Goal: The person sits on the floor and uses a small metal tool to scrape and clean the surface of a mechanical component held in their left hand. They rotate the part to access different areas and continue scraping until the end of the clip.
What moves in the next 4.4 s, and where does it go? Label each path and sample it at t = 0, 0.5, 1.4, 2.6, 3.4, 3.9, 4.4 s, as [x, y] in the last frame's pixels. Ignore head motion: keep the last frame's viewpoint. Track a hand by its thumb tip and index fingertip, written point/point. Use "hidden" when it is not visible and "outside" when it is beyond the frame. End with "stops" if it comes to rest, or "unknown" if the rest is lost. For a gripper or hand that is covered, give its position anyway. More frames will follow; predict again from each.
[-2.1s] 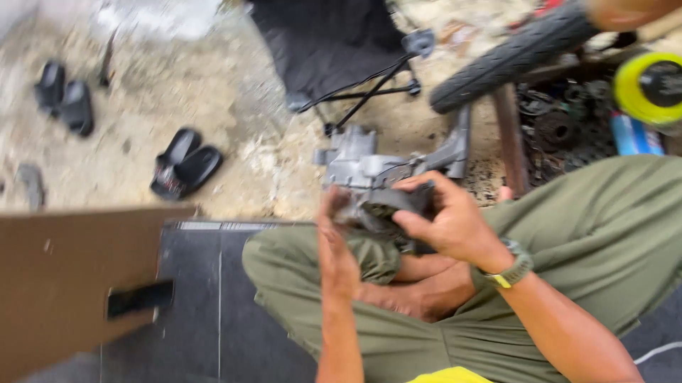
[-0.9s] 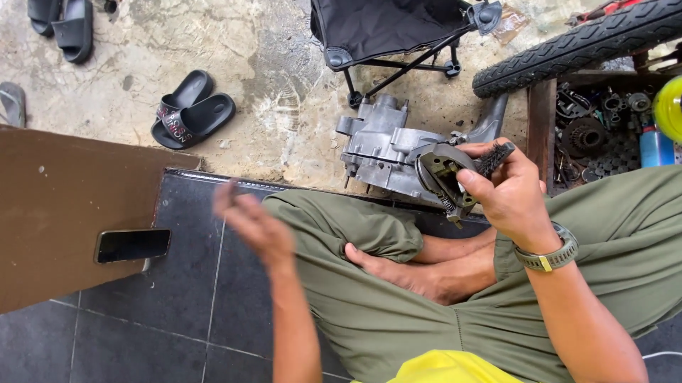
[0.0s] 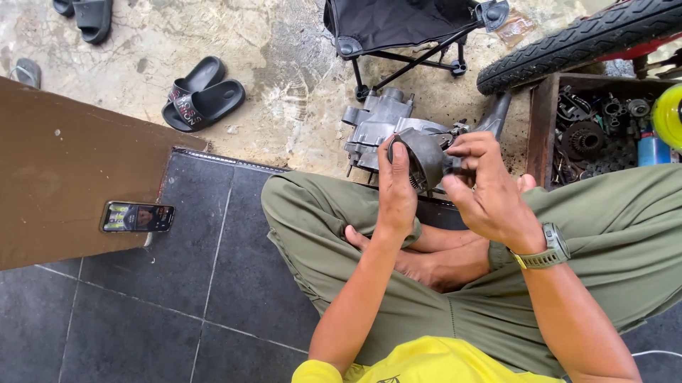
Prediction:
round grey metal engine component: [422, 160] [431, 155] [446, 132] [455, 130] [450, 131] stops
small black wire brush: [465, 171] [476, 173] [502, 146] [508, 150] [500, 156] [496, 159] [507, 145]
left hand: [398, 149]/[407, 137] [418, 140]/[426, 132] [439, 125]/[444, 109] [442, 120]/[445, 96] [445, 126]/[442, 99] [438, 126]/[440, 104] [431, 126]/[437, 103]
right hand: [448, 174]/[454, 148] [459, 176]/[454, 161] [491, 147]/[492, 143] [495, 150]/[495, 147] [485, 154]/[486, 152] [480, 159]/[483, 157] [495, 146]/[493, 143]

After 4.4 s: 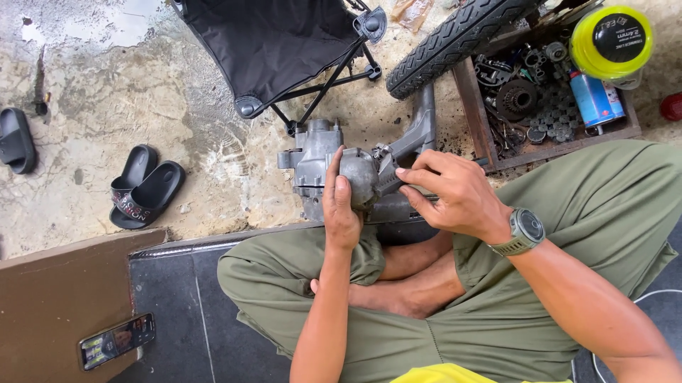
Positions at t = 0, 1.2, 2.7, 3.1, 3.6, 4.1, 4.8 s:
small black wire brush: [413, 179] [414, 179] [409, 192] [416, 181] [406, 197] [418, 179] [417, 183]
left hand: [338, 179]/[340, 148] [338, 181]/[341, 153] [343, 182]/[352, 154] [334, 182]/[350, 151] [337, 185]/[350, 153] [333, 188]/[346, 155] [342, 190]/[355, 155]
right hand: [401, 185]/[400, 181] [404, 186]/[399, 179] [399, 193]/[405, 189] [406, 183]/[408, 181] [394, 203]/[400, 195] [407, 184]/[408, 177] [409, 189]/[407, 181]

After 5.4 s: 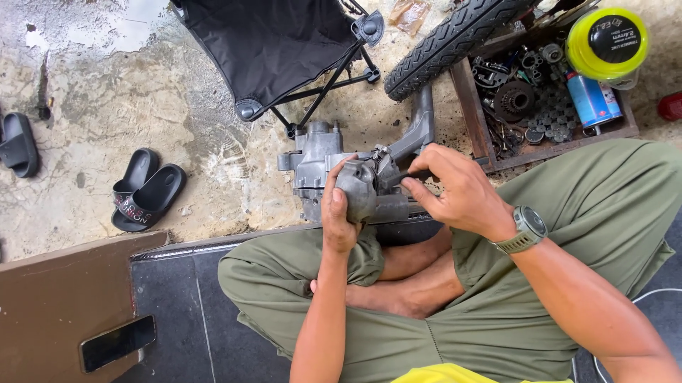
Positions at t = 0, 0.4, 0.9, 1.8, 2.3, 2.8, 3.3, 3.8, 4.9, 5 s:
small black wire brush: [420, 174] [416, 184] [413, 182] [408, 199] [415, 184] [415, 179] [413, 187] [415, 186] [417, 182] [426, 166]
left hand: [337, 195]/[354, 158] [341, 191]/[356, 155] [338, 194]/[354, 157] [338, 192]/[357, 156] [343, 199]/[357, 155] [343, 188]/[347, 154] [346, 186]/[350, 153] [344, 180]/[355, 149] [352, 190]/[353, 156] [351, 192]/[353, 156]
right hand: [404, 180]/[409, 173] [405, 190]/[405, 184] [401, 188]/[401, 180] [395, 206]/[397, 196] [401, 190]/[401, 182] [403, 184]/[404, 174] [398, 195]/[401, 185] [400, 194]/[401, 184] [401, 188]/[403, 181] [414, 169]/[418, 162]

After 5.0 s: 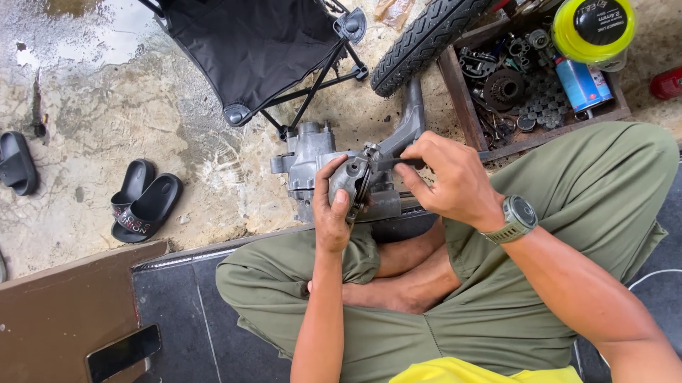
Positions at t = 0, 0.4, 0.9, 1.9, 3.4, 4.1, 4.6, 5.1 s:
round grey metal engine component: [347, 186] [348, 182] [349, 184] [345, 176] stops
small black wire brush: [410, 162] [408, 172] [399, 176] [397, 175] [402, 161] [400, 169] [392, 176] [393, 171]
left hand: [336, 192]/[339, 156] [332, 187]/[341, 154] [320, 185]/[339, 158] [333, 191]/[321, 154] [365, 195]/[332, 157] [366, 193]/[329, 156] [363, 193]/[325, 162] [368, 194]/[332, 164]
right hand: [398, 166]/[402, 159] [394, 178]/[392, 171] [386, 182]/[383, 175] [388, 179]/[391, 184] [394, 165]/[398, 167] [390, 175]/[393, 179] [379, 184]/[381, 185] [382, 177]/[385, 182]

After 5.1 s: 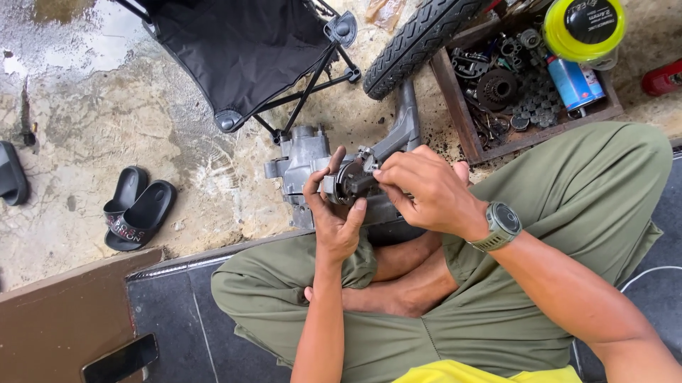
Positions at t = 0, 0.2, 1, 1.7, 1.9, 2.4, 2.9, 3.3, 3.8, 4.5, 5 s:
right hand: [377, 183]/[380, 187] [388, 171]/[387, 176] [383, 176]/[382, 180] [383, 175]/[386, 180] [385, 171]/[388, 176] [379, 182]/[382, 187] [385, 170]/[386, 175] [380, 181]/[384, 184] [387, 171]/[389, 175] [379, 189]/[382, 193] [377, 193]/[381, 196]

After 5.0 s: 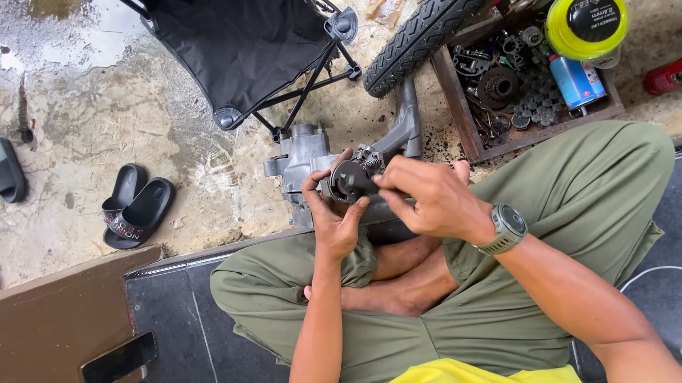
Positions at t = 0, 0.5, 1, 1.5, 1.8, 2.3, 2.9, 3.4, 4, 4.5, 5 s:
small black wire brush: [388, 185] [391, 186] [391, 182] [392, 190] [392, 188] [394, 180] [391, 185] [396, 178] [394, 173] [396, 184] [394, 181]
right hand: [377, 192]/[381, 195] [384, 191]/[388, 187] [382, 184]/[387, 183] [383, 190]/[387, 189] [384, 190]/[387, 188] [386, 181]/[386, 180] [384, 187]/[384, 185] [387, 183]/[385, 179] [388, 180]/[385, 176] [390, 188]/[387, 185] [388, 185]/[385, 182]

